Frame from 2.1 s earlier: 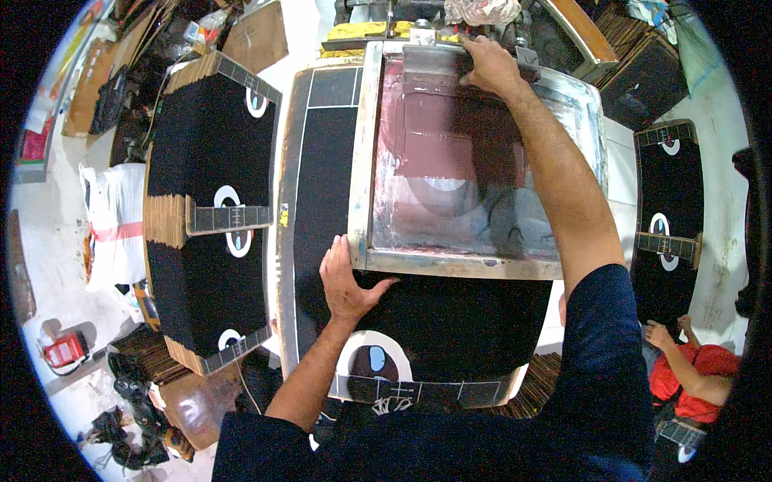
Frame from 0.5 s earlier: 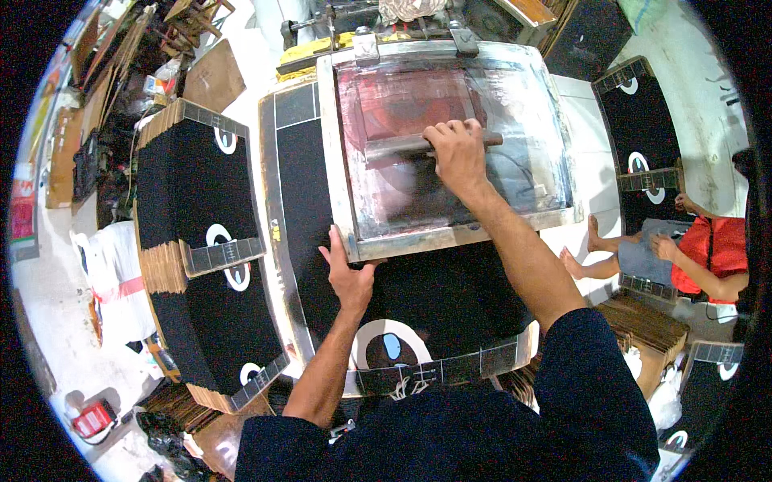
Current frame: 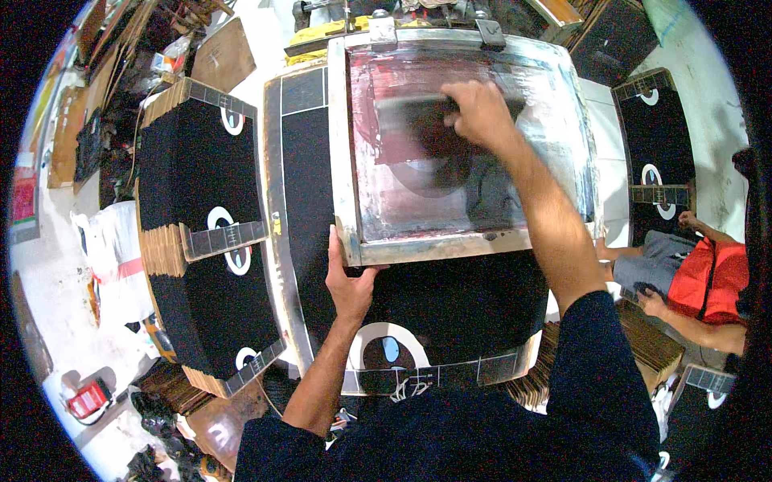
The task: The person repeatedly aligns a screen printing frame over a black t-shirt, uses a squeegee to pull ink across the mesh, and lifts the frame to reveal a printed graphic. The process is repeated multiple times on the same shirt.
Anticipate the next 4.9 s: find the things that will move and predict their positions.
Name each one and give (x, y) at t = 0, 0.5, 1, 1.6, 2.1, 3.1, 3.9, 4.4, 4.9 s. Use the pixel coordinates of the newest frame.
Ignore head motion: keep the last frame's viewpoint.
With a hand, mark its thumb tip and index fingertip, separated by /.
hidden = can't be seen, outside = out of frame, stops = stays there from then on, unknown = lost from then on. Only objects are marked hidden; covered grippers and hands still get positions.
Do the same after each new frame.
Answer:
squeegee: (464, 106) (431, 44) (431, 44) hidden hidden hidden hidden hidden hidden
screen printing frame: (461, 145) (464, 144) (512, 67) outside outside outside outside outside outside
black t-shirt on a board: (408, 292) (408, 292) (408, 292) (434, 215) (466, 243) hidden hidden hidden hidden
black t-shirt on a board: hidden hidden hidden hidden (331, 310) (348, 344) (349, 243) (441, 247) (416, 259)
left hand: (381, 261)/(331, 226) (383, 259)/(332, 224) (285, 210)/(234, 169) (354, 352)/(353, 350) (329, 360)/(322, 356) (488, 404)/(499, 400) (263, 356)/(280, 360) (305, 323)/(315, 327) (314, 356)/(293, 350)
right hand: (449, 117)/(444, 91) (457, 95)/(461, 76) outside unknown

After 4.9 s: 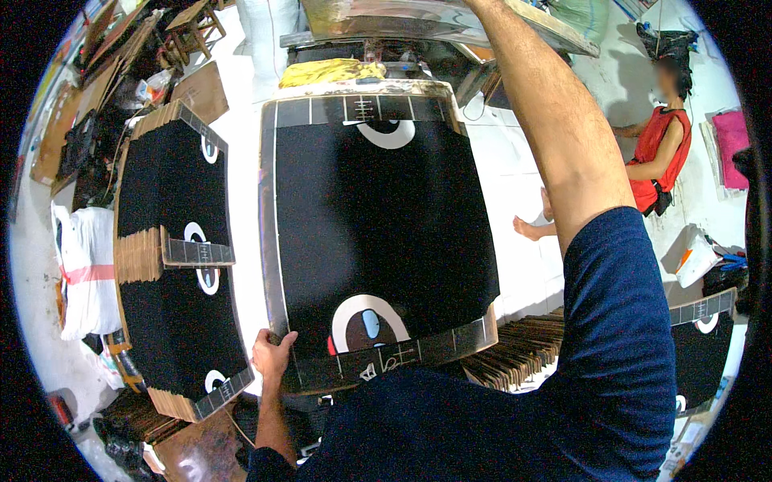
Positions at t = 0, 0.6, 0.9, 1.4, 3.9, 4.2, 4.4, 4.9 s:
screen printing frame: (440, 19) (437, 20) (422, 27) hidden (422, 3) outside (428, 3) (425, 5)
black t-shirt on a board: (380, 235) (376, 227) (376, 228) (379, 225) (380, 205) (376, 205) stops
left hand: (295, 335)/(273, 335) (294, 322)/(270, 325) (293, 322)/(269, 324) (293, 320)/(264, 318) (403, 110)/(389, 90) (461, 163)/(459, 141) (461, 162)/(460, 140) (475, 257)/(482, 235)

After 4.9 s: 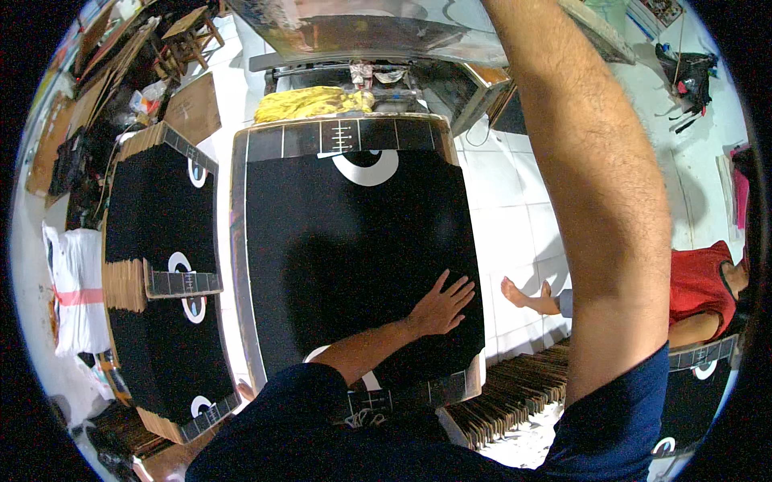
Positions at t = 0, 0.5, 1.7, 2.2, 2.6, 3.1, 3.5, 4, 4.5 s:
squeegee: hidden (356, 60) (385, 184) (375, 153) (374, 111) (378, 182) (366, 139) (399, 136) (399, 155)
screen printing frame: (404, 27) (413, 112) (387, 187) (385, 185) (386, 190) (390, 194) (388, 195) (391, 204) (393, 200)
black t-shirt on a board: (359, 259) (347, 303) stops
left hand: (462, 317)/(472, 294) (391, 243)/(371, 211) (338, 299)/(294, 262) (338, 297)/(294, 265) (336, 298)/(293, 265) (331, 296)/(290, 266) (324, 300)/(288, 268) stops
right hand: outside (404, 69)/(412, 73) (384, 196)/(379, 176) (384, 158)/(374, 142) (365, 122)/(358, 102) (378, 179)/(367, 169) (364, 138)/(356, 131) (384, 125)/(382, 124) (392, 143)/(392, 143)

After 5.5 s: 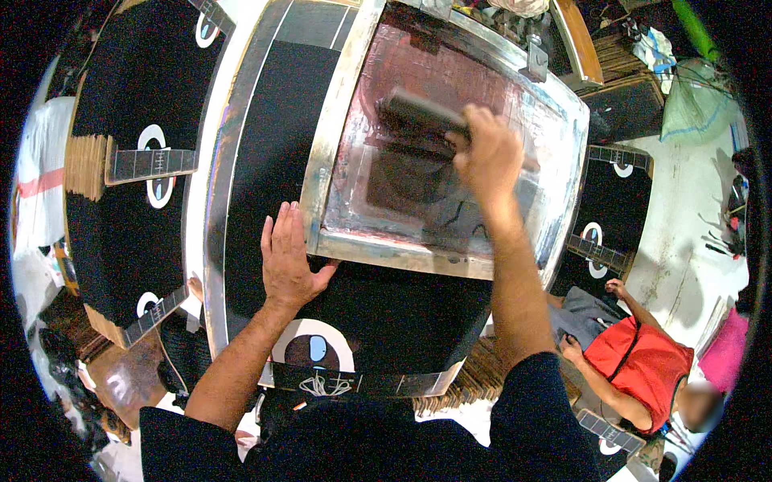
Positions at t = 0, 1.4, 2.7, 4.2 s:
squeegee: (458, 128) (458, 132) (491, 50) hidden
screen printing frame: (449, 145) (449, 149) (465, 154) (629, 38)
left hand: (333, 261)/(297, 208) (336, 255)/(290, 201) (336, 256)/(274, 193) (248, 325)/(244, 317)
right hand: (456, 150)/(463, 115) (463, 141)/(469, 119) (491, 136)/(501, 119) unknown

